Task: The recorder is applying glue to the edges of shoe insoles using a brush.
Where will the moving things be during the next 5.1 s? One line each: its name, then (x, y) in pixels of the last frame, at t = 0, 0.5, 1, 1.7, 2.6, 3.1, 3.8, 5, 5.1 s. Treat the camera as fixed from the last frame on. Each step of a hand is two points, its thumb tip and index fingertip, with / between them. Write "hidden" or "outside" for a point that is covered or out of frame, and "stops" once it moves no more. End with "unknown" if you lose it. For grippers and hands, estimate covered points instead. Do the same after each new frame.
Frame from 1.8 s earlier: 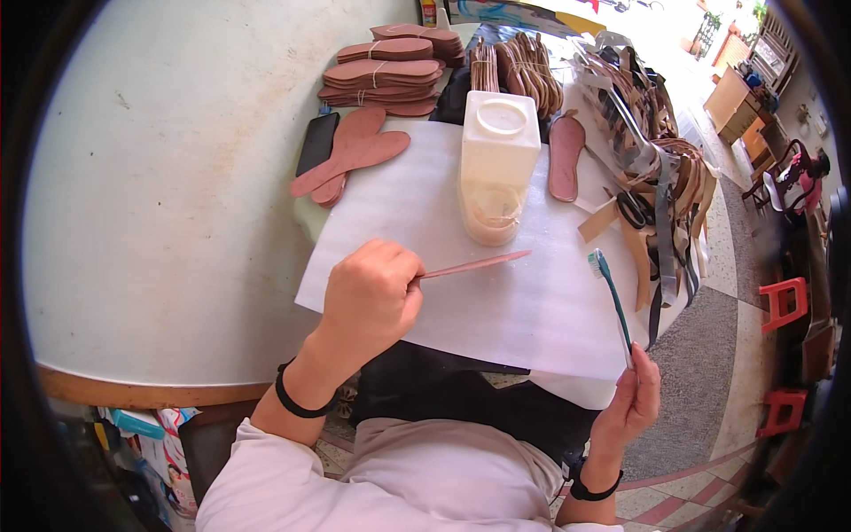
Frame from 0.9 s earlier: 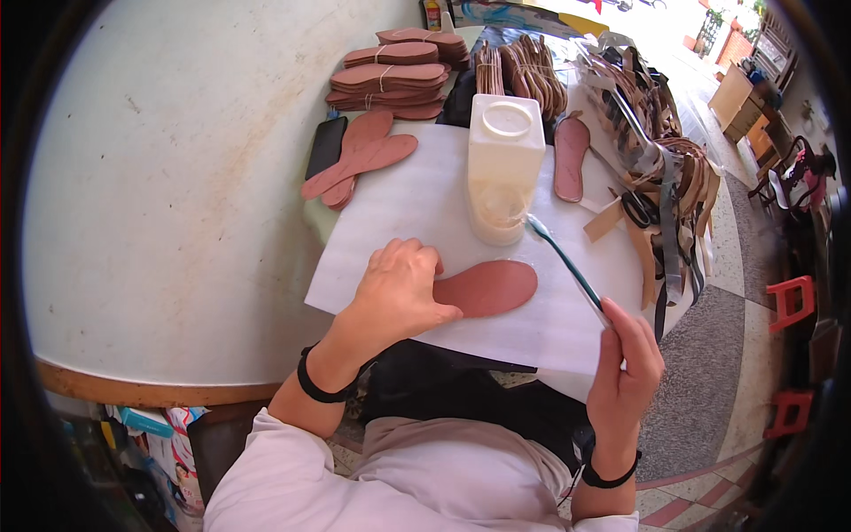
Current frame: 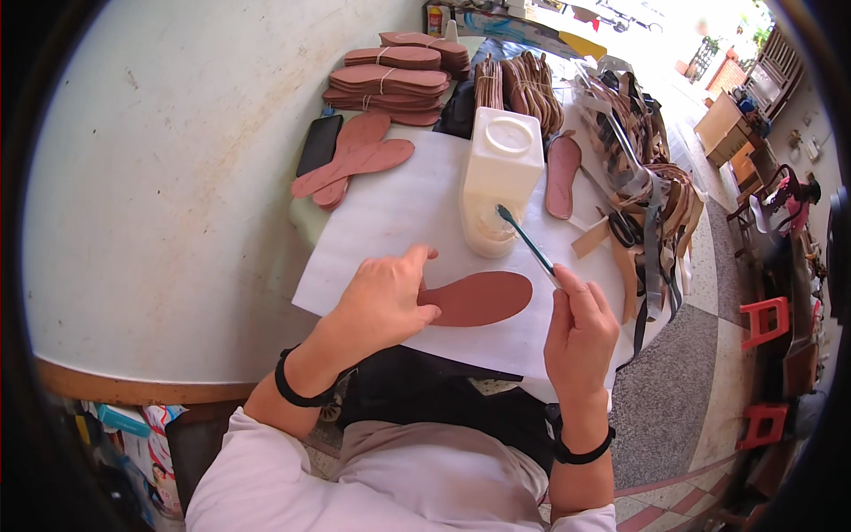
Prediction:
reddish-brown shoe insole: (447, 303) (445, 311) (435, 312) (453, 324) (465, 328) (465, 328) (461, 320) (477, 303) (477, 302)
teal and white toothbrush: (535, 250) (534, 256) (545, 251) (553, 251) (523, 321) (566, 301) (579, 312) (550, 351) (550, 352)
left hand: (429, 310)/(427, 261) (424, 322)/(433, 270) (412, 323)/(420, 271) (441, 335)/(445, 281) (451, 335)/(455, 287) (450, 336)/(457, 286) (446, 330)/(452, 285) (462, 315)/(467, 279) (464, 314)/(469, 279)
right hand: (561, 293)/(561, 270) (564, 290)/(560, 273) (571, 294)/(568, 276) (586, 300)/(583, 278) (568, 359)/(563, 337) (601, 343)/(597, 321) (601, 362)/(603, 341) (573, 393)/(575, 376) (572, 395)/(574, 377)

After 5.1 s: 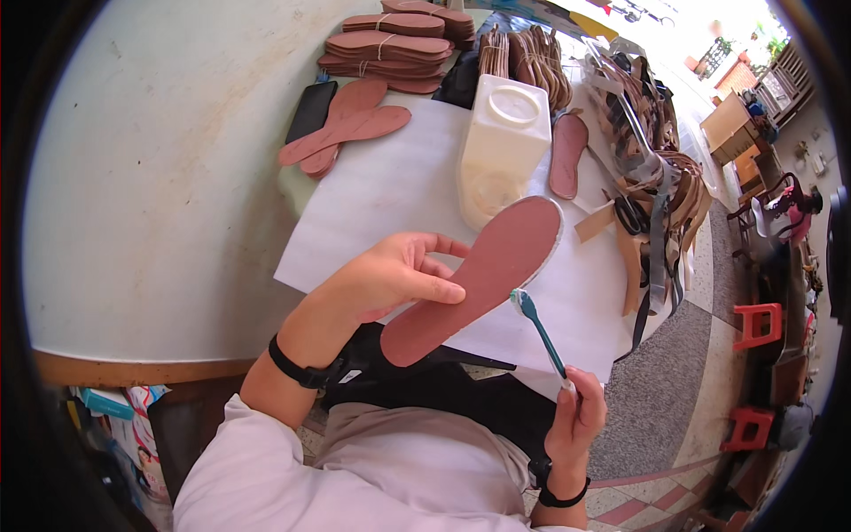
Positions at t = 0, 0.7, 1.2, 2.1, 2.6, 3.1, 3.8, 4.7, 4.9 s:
reddish-brown shoe insole: (472, 283) (479, 281) (479, 290) (475, 255) (478, 263) (464, 267) (431, 280) (382, 223) (389, 210)
teal and white toothbrush: (547, 340) (498, 376) (536, 354) (498, 382) (528, 359) (573, 345) (537, 340) (557, 336) (569, 337)
left hand: (457, 296)/(464, 257) (467, 285)/(470, 255) (469, 299)/(472, 261) (469, 263)/(461, 227) (470, 276)/(464, 236) (446, 288)/(436, 227) (378, 290)/(397, 231) (368, 214)/(312, 149) (373, 197)/(314, 134)
right hand: (567, 388)/(571, 370) (535, 407)/(533, 391) (566, 394)/(568, 377) (541, 409)/(536, 393) (566, 393)/(564, 376) (593, 399)/(596, 381) (566, 391)/(569, 371) (583, 394)/(587, 373) (594, 397)/(598, 376)

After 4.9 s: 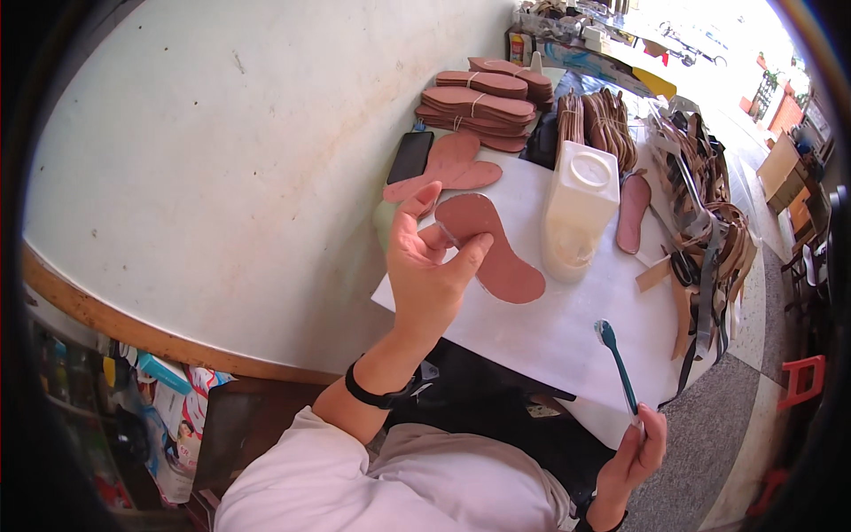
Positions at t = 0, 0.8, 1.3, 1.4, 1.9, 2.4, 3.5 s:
reddish-brown shoe insole: (492, 251) (528, 345) (528, 346) (527, 347) (527, 340) (525, 351) (521, 361)
teal and white toothbrush: (622, 372) (587, 328) (603, 317) (610, 315) (611, 333) (594, 337) (596, 342)
left hand: (481, 240)/(435, 183) (537, 318)/(526, 263) (539, 328)/(531, 275) (538, 326)/(530, 275) (536, 316)/(531, 270) (534, 313)/(541, 279) (528, 311)/(544, 291)
right hand: (638, 427)/(644, 408) (627, 383)/(628, 359) (635, 372)/(635, 346) (637, 373)/(638, 349) (636, 384)/(638, 361) (622, 385)/(621, 366) (620, 395)/(621, 376)

